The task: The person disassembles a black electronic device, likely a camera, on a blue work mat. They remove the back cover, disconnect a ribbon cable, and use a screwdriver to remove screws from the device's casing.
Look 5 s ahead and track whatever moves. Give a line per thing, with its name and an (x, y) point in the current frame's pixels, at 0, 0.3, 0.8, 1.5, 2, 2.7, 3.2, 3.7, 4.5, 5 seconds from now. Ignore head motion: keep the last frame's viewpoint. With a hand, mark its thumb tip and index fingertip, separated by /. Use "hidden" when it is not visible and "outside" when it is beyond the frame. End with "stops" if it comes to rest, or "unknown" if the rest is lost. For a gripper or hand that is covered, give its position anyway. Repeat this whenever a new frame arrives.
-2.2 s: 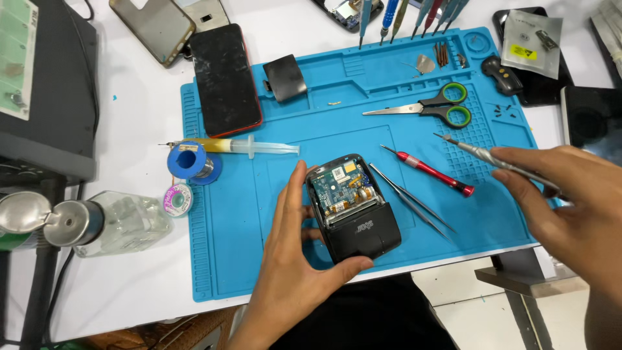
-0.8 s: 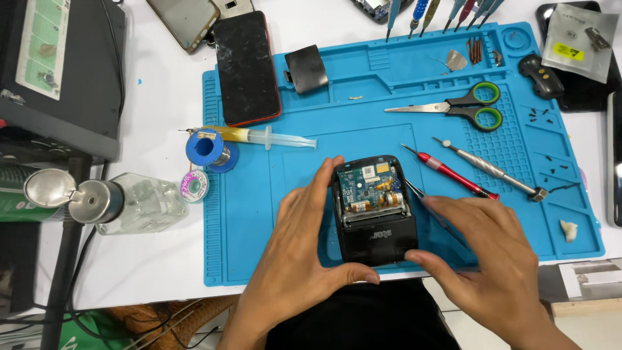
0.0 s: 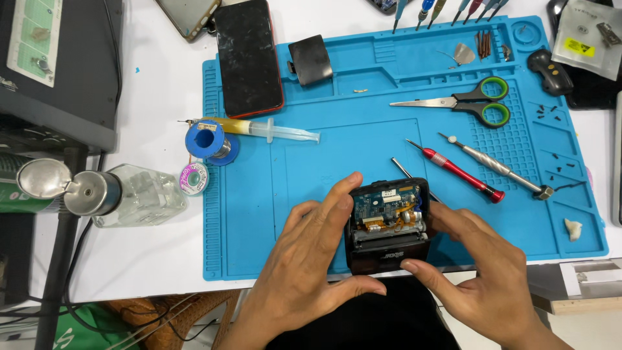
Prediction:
black portable printer with hinged lid: (388, 227) (379, 211) (375, 204) (379, 208) (375, 223) (394, 278) (393, 285) (379, 278) (383, 275) (383, 261)
left hand: (390, 290)/(347, 199) (382, 276)/(337, 173) (381, 268)/(339, 156) (359, 197)/(350, 148) (333, 191)/(341, 183) (314, 313)/(315, 282) (270, 301)/(276, 307) (309, 282)/(285, 256) (310, 287)/(285, 228) (309, 269)/(293, 205)
right hand: (410, 263)/(432, 203) (411, 260)/(435, 199) (392, 259)/(405, 196) (419, 286)/(455, 253) (373, 319)/(456, 254) (418, 313)/(510, 266) (419, 312)/(532, 289) (425, 326)/(538, 273) (456, 337)/(541, 241) (469, 343)/(521, 221)

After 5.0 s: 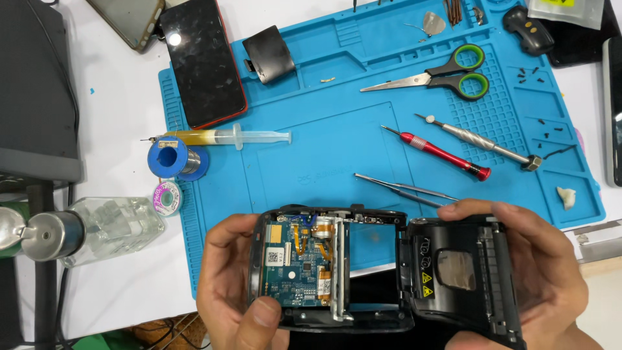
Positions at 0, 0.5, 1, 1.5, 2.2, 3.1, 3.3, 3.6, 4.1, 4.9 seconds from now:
black portable printer with hinged lid: (358, 270) (356, 257) (358, 266) (357, 259) (354, 259) (347, 262) (347, 264) (347, 268) (339, 269) (326, 272)
left hand: (267, 301)/(258, 220) (302, 317)/(275, 187) (327, 335)/(273, 206) (331, 335)/(273, 206) (345, 330)/(293, 214) (339, 333)/(292, 216) (338, 338)/(293, 216) (338, 346)/(292, 220) (314, 349)/(263, 215) outside/(246, 217)
right hand: (458, 343)/(503, 204) (444, 329)/(502, 198) (438, 338)/(558, 250) (434, 316)/(536, 225) (392, 333)/(417, 200) (372, 321)/(424, 184) (372, 321)/(426, 184) (373, 322)/(430, 189) (452, 333)/(522, 186) (464, 338)/(519, 177)

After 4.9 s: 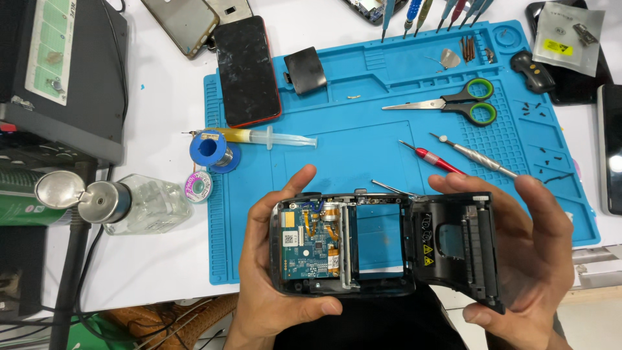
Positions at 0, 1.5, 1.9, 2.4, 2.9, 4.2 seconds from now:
black portable printer with hinged lid: (358, 245) (365, 262) (367, 255) (411, 248) (395, 312) (393, 311)
left hand: (333, 308)/(292, 195) (333, 332)/(291, 253) (345, 312)/(295, 244) (330, 279)/(312, 234) outside/(344, 288) outside/(350, 296)
right hand: (473, 312)/(523, 179) (436, 283)/(492, 199) (440, 284)/(404, 178) (434, 253)/(445, 215) (479, 273)/(431, 263) (483, 284)/(445, 256)

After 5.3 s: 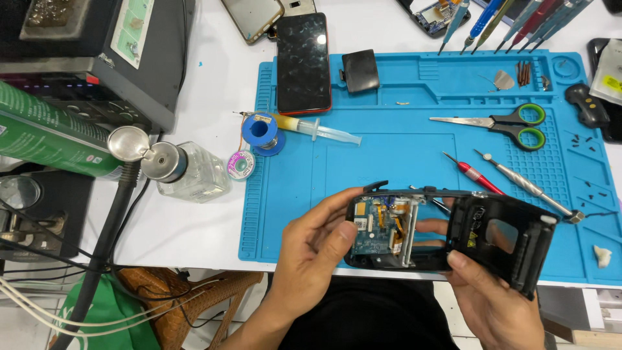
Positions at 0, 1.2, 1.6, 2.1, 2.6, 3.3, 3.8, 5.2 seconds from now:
black portable printer with hinged lid: (420, 230) (419, 208) (419, 208) (412, 206) (373, 211) (382, 219) (375, 224) (375, 224)
left hand: (352, 224)/(364, 188) (359, 232)/(352, 188) (363, 234)/(355, 189) (361, 230)/(352, 182) (322, 183)/(344, 186) (349, 178)/(354, 170) (379, 166)/(371, 142) outside
right hand: (453, 252)/(450, 201) (440, 238)/(427, 184) (442, 237)/(423, 200) (425, 256)/(418, 212) (449, 288)/(497, 188) (497, 277)/(487, 230) (520, 283)/(510, 236) (505, 254)/(504, 205)

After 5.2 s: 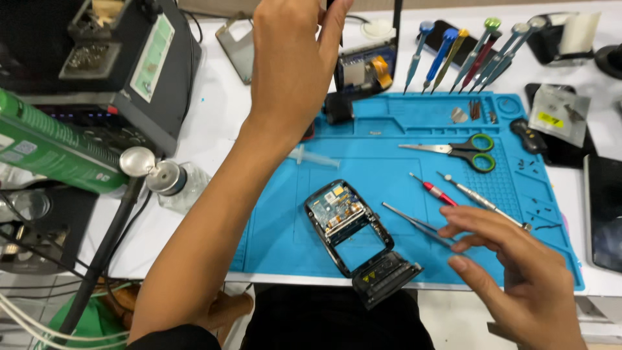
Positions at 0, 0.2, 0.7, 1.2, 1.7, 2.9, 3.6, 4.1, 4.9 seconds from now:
black U-shaped cover with ribbon cable: (365, 70) (356, 166) (356, 206) (330, 193) (303, 174) (313, 178) (315, 185) (317, 185) (321, 183)
left hand: outside/(333, 12) (334, 109)/(334, 110) (329, 177)/(325, 163) (312, 195)/(319, 176) (295, 182)/(294, 175) (295, 191)/(287, 190) (297, 201)/(284, 168) (318, 205)/(315, 203) (321, 200)/(319, 204)
right hand: (452, 255)/(449, 214) (437, 232)/(436, 187) (392, 206)/(382, 200) (357, 179)/(367, 197) (337, 175)/(336, 172) (324, 200)/(329, 200) (326, 200)/(318, 190) (329, 202)/(322, 196) (332, 203)/(327, 198)

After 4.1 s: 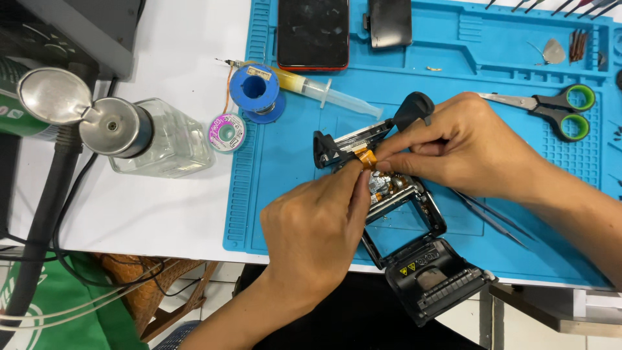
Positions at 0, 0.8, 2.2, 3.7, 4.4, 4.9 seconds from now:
black portable printer with hinged lid: (394, 212) (394, 212) (394, 212) (382, 221) stops
black U-shaped cover with ribbon cable: (362, 142) (368, 139) (366, 144) (327, 154) (347, 137) (353, 133)
left hand: (365, 174)/(361, 169) (366, 163)/(365, 172) (361, 172)/(352, 181) (358, 182)/(345, 193) (357, 174)/(355, 181) (359, 170)/(368, 136)
right hand: (379, 169)/(367, 158) (382, 170)/(374, 161) (396, 158)/(387, 155) (390, 211)/(379, 167) (390, 206)/(376, 168) (389, 206)/(375, 166)

